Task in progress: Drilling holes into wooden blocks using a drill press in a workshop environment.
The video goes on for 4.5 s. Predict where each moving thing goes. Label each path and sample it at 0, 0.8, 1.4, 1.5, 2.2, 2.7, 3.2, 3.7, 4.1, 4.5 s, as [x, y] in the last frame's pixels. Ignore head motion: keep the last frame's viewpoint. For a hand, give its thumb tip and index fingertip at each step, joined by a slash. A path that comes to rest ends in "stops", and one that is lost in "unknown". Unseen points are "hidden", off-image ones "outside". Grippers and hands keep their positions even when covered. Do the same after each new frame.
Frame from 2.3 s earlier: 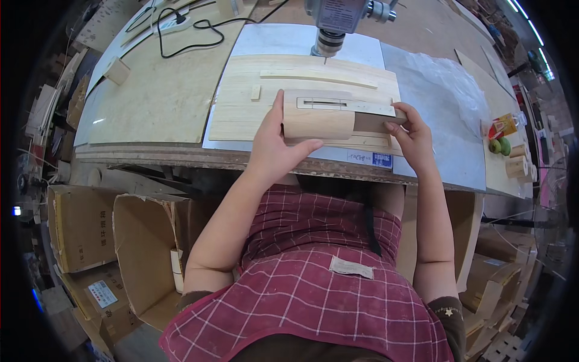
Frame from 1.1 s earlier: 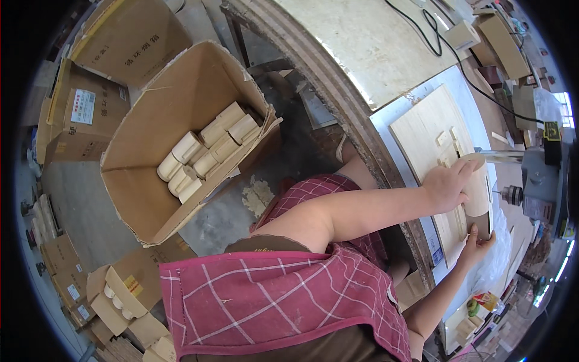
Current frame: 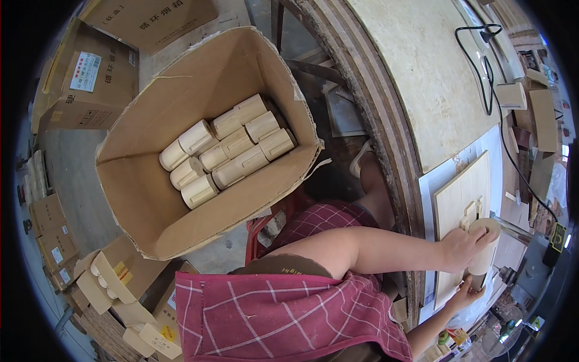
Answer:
grooved wooden cylinder block: [483, 248] [472, 239] [473, 226] [472, 224] [474, 226] [478, 191] [487, 182] [489, 165] [493, 165] [494, 160]
wooden drilling jig with slotted guide: [476, 279] [471, 270] [470, 256] [469, 254] [469, 253] [473, 209] [483, 192] [485, 178] [491, 174] [492, 167]
left hand: [467, 263]/[493, 230] [465, 255]/[487, 222] [461, 241]/[480, 202] [460, 239]/[479, 200] [462, 236]/[480, 198] [472, 201]/[481, 176] [482, 192]/[486, 169] [484, 175]/[485, 154] [492, 174]/[487, 154] [494, 171]/[495, 146]
right hand: [471, 278]/[483, 283] [461, 271]/[476, 276] [462, 260]/[477, 266] [461, 259]/[477, 264] [487, 301]/[499, 306] [405, 286]/[418, 281] [392, 280]/[402, 276] [395, 283]/[404, 276] [403, 286]/[411, 280] unknown

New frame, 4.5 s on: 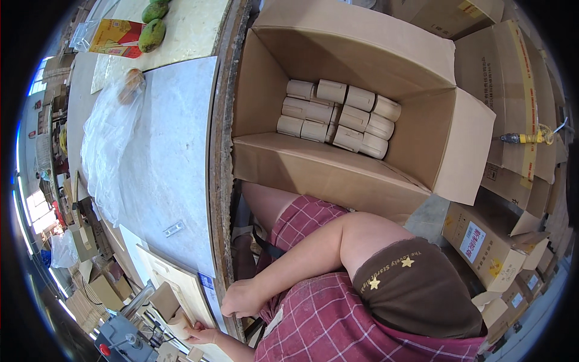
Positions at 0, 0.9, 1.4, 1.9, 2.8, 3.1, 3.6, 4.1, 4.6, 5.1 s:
grooved wooden cylinder block: [180, 327] [180, 332] [184, 329] [190, 305] [179, 306] stops
wooden drilling jig with slotted guide: [167, 306] [168, 314] [172, 309] [183, 277] [170, 295] stops
drill press feed lever with red knob: [116, 345] [116, 345] [116, 345] [116, 345] [116, 345] [100, 313] [131, 346] [134, 334] [135, 315] [136, 304]
left hand: [182, 329]/[181, 330] [182, 334]/[181, 338] [184, 332]/[183, 339] [197, 308]/[192, 316] [190, 302]/[181, 315] stops

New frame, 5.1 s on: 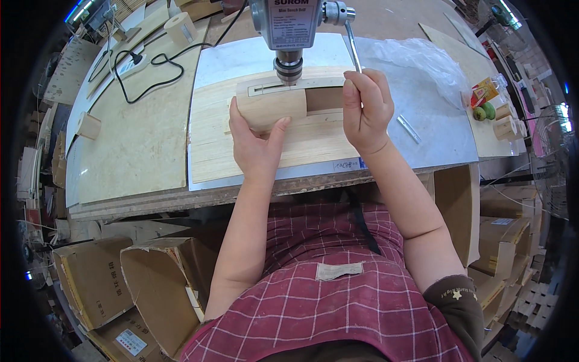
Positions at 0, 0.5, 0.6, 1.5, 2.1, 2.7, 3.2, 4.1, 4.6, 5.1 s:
grooved wooden cylinder block: [271, 103] [271, 103] [283, 98] [297, 98] [296, 98] [297, 98] [296, 98] [279, 135] [174, 241] [189, 244]
wooden drilling jig with slotted guide: [319, 100] [318, 98] [331, 97] [343, 97] [339, 97] [333, 97] [341, 96] [333, 131] [276, 205] [270, 208]
drill press feed lever with red knob: [354, 49] outside outside [363, 26] [356, 47] [350, 49] outside outside stops
left hand: [289, 121]/[236, 99] [286, 121]/[236, 99] [294, 120]/[245, 98] [307, 120]/[260, 94] [307, 120]/[260, 94] [306, 119]/[260, 93] [305, 120]/[259, 94] [264, 162]/[234, 127] [173, 266]/[131, 237] [161, 241]/[151, 223]
right hand: [345, 81]/[348, 76] outside outside [372, 36]/[379, 54] [354, 76]/[354, 74] [342, 82]/[344, 78] outside [346, 127]/[346, 112] [311, 181]/[307, 166] [317, 190]/[308, 176]

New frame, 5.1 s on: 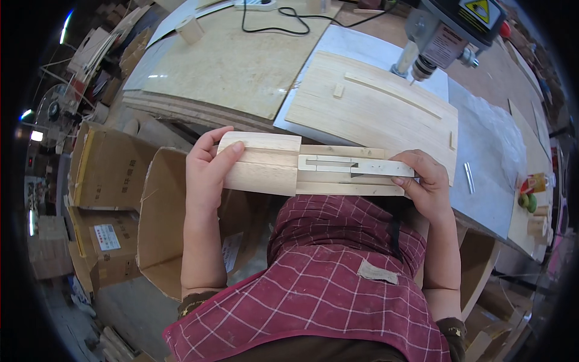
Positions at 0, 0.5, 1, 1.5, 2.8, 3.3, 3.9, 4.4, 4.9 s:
grooved wooden cylinder block: [259, 163] [329, 167] [386, 109] [394, 103] [387, 97] [386, 94] stops
wooden drilling jig with slotted guide: [348, 173] [378, 180] [422, 134] [427, 128] [422, 115] [421, 115] stops
drill press feed lever with red knob: [492, 43] [492, 43] [492, 43] [492, 43] [490, 51] [504, 62] [487, 77] [473, 88] [467, 89]
left hand: [237, 144]/[232, 126] [293, 144]/[298, 132] [376, 122]/[363, 90] [390, 121]/[366, 86] [387, 114]/[359, 77] [386, 113]/[359, 77] stops
right hand: [394, 179]/[394, 163] [398, 183]/[402, 166] [433, 136]/[438, 126] [437, 137]/[451, 130] [509, 32]/[506, 36] [511, 35]/[510, 47] [479, 85]/[484, 106] [455, 103]/[457, 107] [446, 105]/[449, 107]

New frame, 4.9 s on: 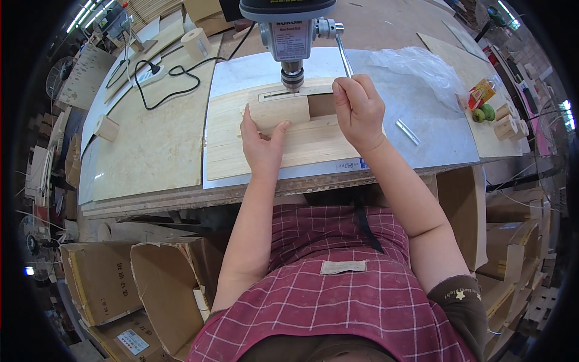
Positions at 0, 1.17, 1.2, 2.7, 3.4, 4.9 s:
grooved wooden cylinder block: [279, 109] [300, 105] [301, 104] [300, 105] [300, 106] [170, 211]
wooden drilling jig with slotted guide: [320, 105] [341, 103] [343, 102] [332, 104] [341, 104] [293, 191]
drill press feed lever with red knob: [345, 59] [345, 2] [349, 2] [343, 58] [343, 4] outside
left hand: [287, 124]/[249, 106] [304, 121]/[271, 100] [304, 121]/[271, 100] [304, 122]/[270, 101] [304, 122]/[268, 102] [151, 214]/[146, 204]
right hand: [334, 86]/[339, 85] outside outside [334, 88]/[337, 85] outside [324, 162]/[322, 151]

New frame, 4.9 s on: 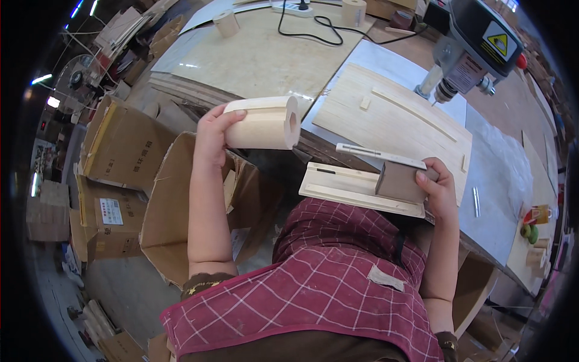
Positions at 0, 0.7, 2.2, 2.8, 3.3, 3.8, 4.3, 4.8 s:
grooved wooden cylinder block: [261, 123] [310, 136] [404, 128] [420, 118] [409, 112] [402, 112] stops
wooden drilling jig with slotted guide: [375, 181] [385, 169] [435, 149] [446, 140] [438, 135] stops
drill press feed lever with red knob: [509, 74] [509, 74] [509, 74] [509, 74] [509, 74] [506, 71] [512, 86] [501, 100]
left hand: [243, 113]/[241, 102] [299, 115]/[297, 112] [394, 142]/[382, 101] [409, 129]/[393, 94] [405, 131]/[383, 91] stops
right hand: [415, 176]/[418, 166] [429, 180]/[436, 167] [448, 152]/[454, 144] [451, 145]/[461, 137] [443, 140]/[455, 130] [529, 54]/[523, 57] [520, 67]/[523, 84] [498, 107]/[499, 122]

